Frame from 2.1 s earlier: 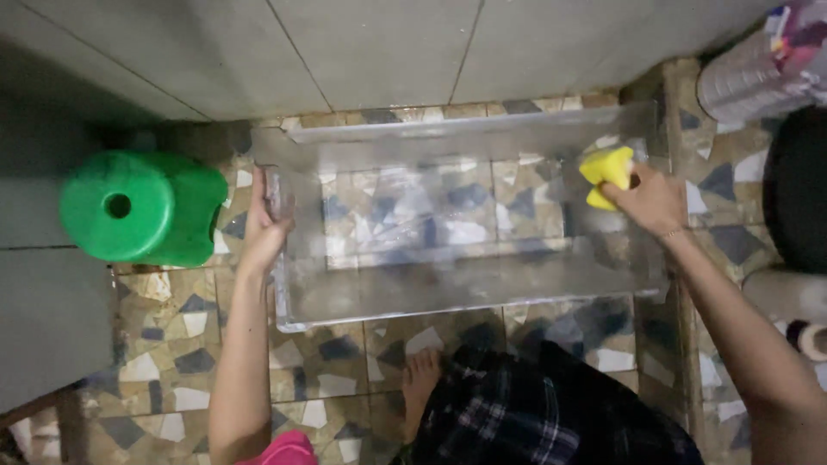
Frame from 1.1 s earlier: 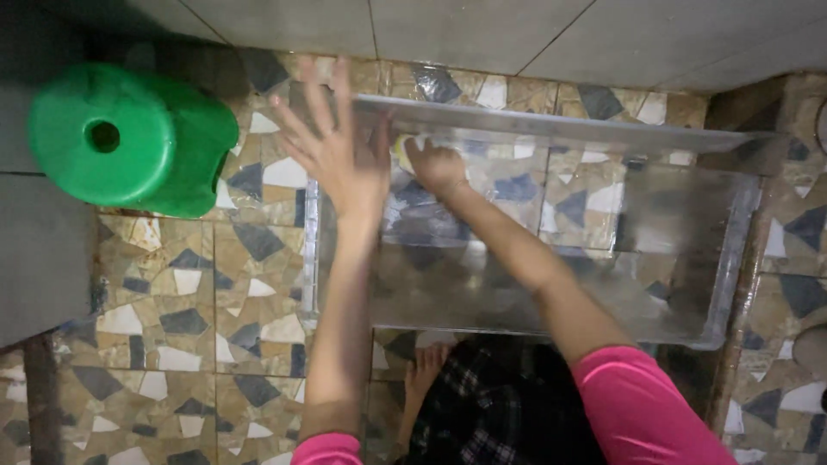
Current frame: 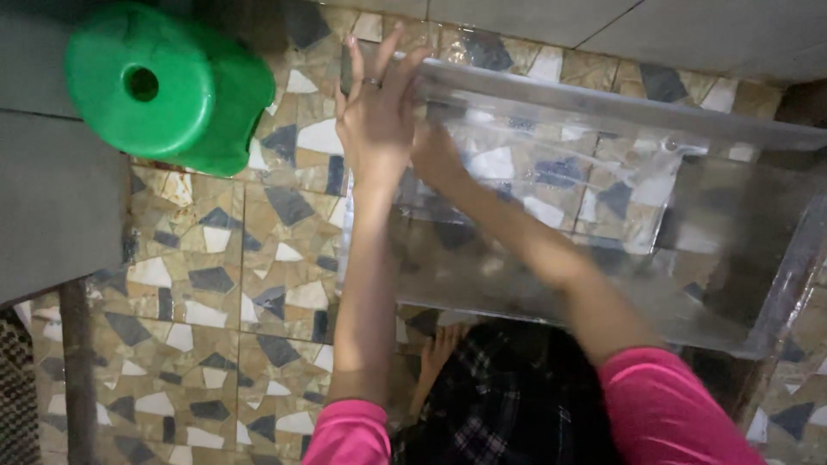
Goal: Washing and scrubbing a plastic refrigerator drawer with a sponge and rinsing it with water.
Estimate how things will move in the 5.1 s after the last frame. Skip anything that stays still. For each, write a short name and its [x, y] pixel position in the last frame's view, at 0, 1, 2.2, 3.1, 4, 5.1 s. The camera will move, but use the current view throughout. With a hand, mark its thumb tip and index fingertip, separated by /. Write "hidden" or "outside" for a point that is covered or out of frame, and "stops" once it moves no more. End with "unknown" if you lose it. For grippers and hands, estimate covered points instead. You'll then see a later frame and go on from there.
clear plastic refrigerator drawer: [581, 207] [573, 202] [563, 192] [568, 193] [588, 206] [564, 203]
yellow sponge: hidden hidden [396, 123] [427, 131] [588, 229] [667, 155]
left hand: [413, 86]/[423, 55] [391, 101]/[425, 49] [365, 71]/[352, 20] [387, 90]/[403, 33] [387, 94]/[402, 31] [603, 93]/[548, 68]
right hand: [403, 159]/[397, 132] [411, 130]/[410, 120] [394, 112]/[392, 77] [428, 169]/[412, 137] [600, 260]/[583, 233] [646, 167]/[649, 168]

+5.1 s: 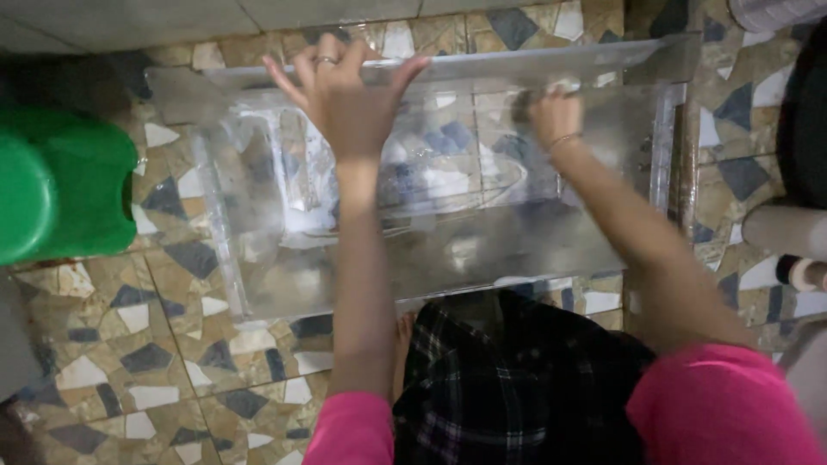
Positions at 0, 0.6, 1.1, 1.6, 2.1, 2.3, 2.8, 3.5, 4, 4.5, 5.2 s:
clear plastic refrigerator drawer: [439, 181] [444, 178] [441, 178] [437, 177] [430, 171] [427, 170] [433, 173] [428, 169] [423, 172] [432, 167] [430, 169]
yellow sponge: [556, 93] [676, 56] [601, 83] [524, 128] [549, 94] [585, 133] [562, 119] [526, 193] [562, 226] [408, 237] [622, 61]
left hand: [428, 62]/[370, 52] [429, 55]/[378, 62] [431, 56]/[377, 60] [435, 59]/[365, 35] [427, 53]/[369, 39] [423, 50]/[367, 32] [420, 51]/[353, 16] [418, 53]/[344, 22] [415, 51]/[344, 29] [416, 48]/[348, 26] [410, 40]/[362, 26]
right hand: [541, 111]/[545, 110] [655, 86]/[690, 53] [560, 112]/[569, 112] [518, 156]/[518, 146] [561, 127]/[546, 107] [592, 168]/[580, 145] [566, 144]/[554, 125] [524, 209]/[534, 199] [543, 245]/[541, 223] [411, 248]/[393, 218] [615, 111]/[610, 106]

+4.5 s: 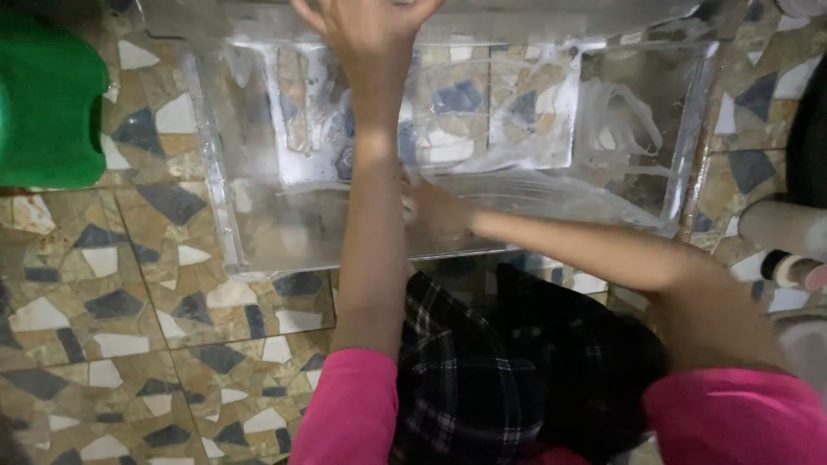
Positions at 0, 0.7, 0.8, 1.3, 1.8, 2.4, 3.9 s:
clear plastic refrigerator drawer: [446, 129] [445, 130] [445, 127] [452, 135] [464, 127] [474, 119] [447, 172]
yellow sponge: [408, 204] [648, 37] [648, 38] outside [627, 17] [400, 59] [649, 137]
left hand: outside outside outside outside [271, 3]/outside [275, 3]/[279, 3] [275, 186]/[276, 193]
right hand: [411, 216]/[394, 183] [633, 91]/[629, 85] [653, 61]/[656, 38] [445, 24]/outside [579, 56]/[617, 32] [431, 63]/[403, 68] [629, 180]/[637, 145]

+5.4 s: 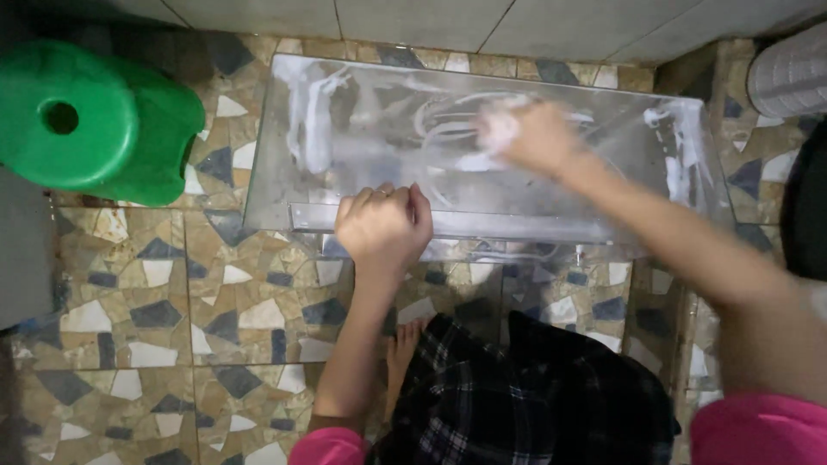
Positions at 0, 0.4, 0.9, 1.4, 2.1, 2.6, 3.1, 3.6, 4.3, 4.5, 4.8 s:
clear plastic refrigerator drawer: [485, 158] [489, 167] [487, 166] [487, 166] [485, 164] [491, 169] [498, 169] [474, 163] [489, 168] [496, 177] [499, 199]
yellow sponge: [499, 129] [621, 73] [313, 110] [310, 42] [607, 57] [568, 192] [686, 93] [709, 221] [707, 191] [732, 221] [738, 253]
left hand: [414, 188]/[405, 211] [428, 196]/[416, 215] [425, 201]/[416, 214] [422, 201]/[412, 218] [419, 194]/[412, 215] [410, 185]/[405, 210] [429, 189]/[418, 207] [488, 196]/[457, 178] [299, 126]/[274, 141] [268, 125]/[251, 147] [157, 152]/[210, 190]
right hand: [490, 135]/[498, 114] [596, 75]/[619, 65] [317, 128]/[314, 89] [312, 67]/[312, 30] [584, 94]/[599, 82] [570, 217]/[551, 198] [676, 122]/[699, 81] [731, 202]/[717, 200] [673, 156]/[665, 156] [695, 186]/[687, 189] [707, 227]/[720, 210]

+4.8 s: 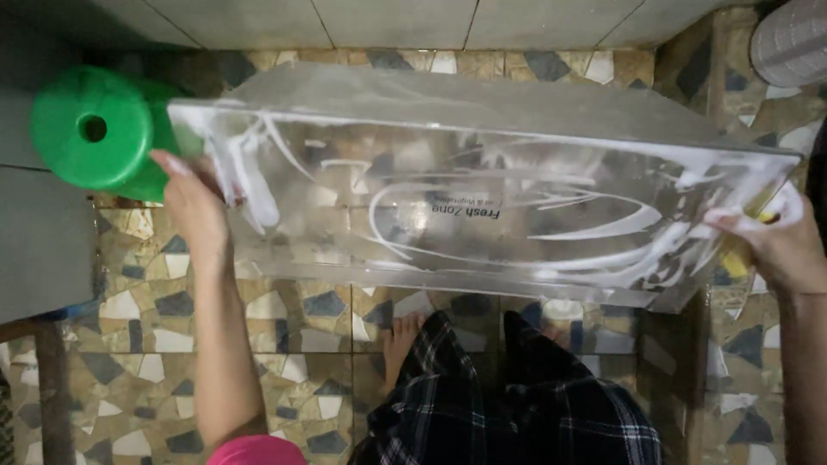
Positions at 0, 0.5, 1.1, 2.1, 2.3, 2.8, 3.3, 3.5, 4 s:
clear plastic refrigerator drawer: [476, 187] [459, 154] [469, 173] [465, 165] [467, 170] [467, 180] [460, 182] [455, 179] [473, 178]
yellow sponge: [749, 239] [702, 244] [698, 259] [441, 198] [612, 146] [275, 143] [303, 89] [393, 98] [715, 100]
left hand: [162, 154]/[212, 188] [204, 216]/[219, 202] [256, 233]/[271, 239] [257, 231]/[276, 237] [259, 238]/[280, 241] [252, 246]/[270, 241] [236, 246]/[245, 239] [235, 246]/[244, 237] [250, 214]/[270, 210]
right hand: [714, 212]/[729, 193] [660, 245]/[684, 229] [686, 264]/[683, 226] [437, 221]/[424, 187] [575, 165]/[600, 143] [298, 152]/[286, 129] [320, 121]/[309, 87] [416, 127]/[411, 109] [704, 103]/[705, 93]

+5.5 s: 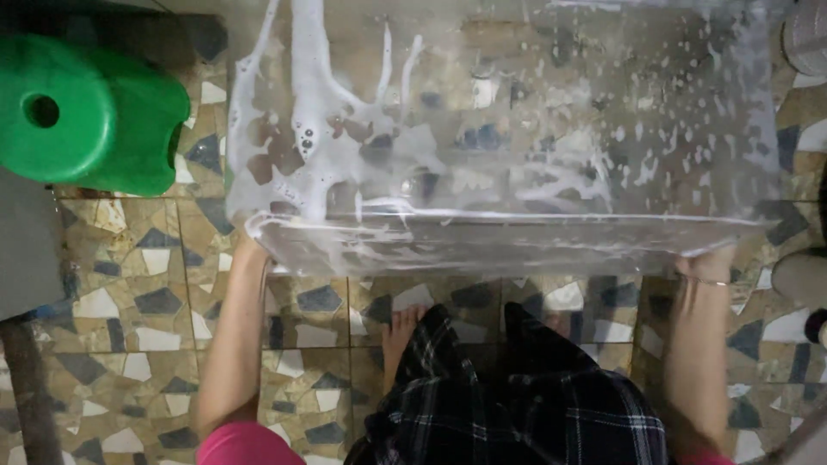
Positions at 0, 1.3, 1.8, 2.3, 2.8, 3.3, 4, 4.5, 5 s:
clear plastic refrigerator drawer: [501, 136] [484, 150] [493, 135] [492, 132] [481, 132] [478, 179] [475, 153] [481, 154] [498, 160]
yellow sponge: hidden hidden [481, 73] [519, 78] [754, 80] [741, 127] [723, 195] [529, 146] [347, 123]
left hand: [272, 191]/[293, 188] [236, 149]/[283, 118] [252, 65]/[223, 44] [253, 64]/[232, 39] [216, 27]/[261, 38] [237, 163]/[243, 99] [270, 214]/[239, 123] [280, 196]/[247, 123] [296, 185]/[259, 134]
right hand: [734, 199]/[705, 178] [709, 169]/[693, 150] [478, 135]/[493, 73] [513, 81]/[523, 74] outside/[822, 15] unknown

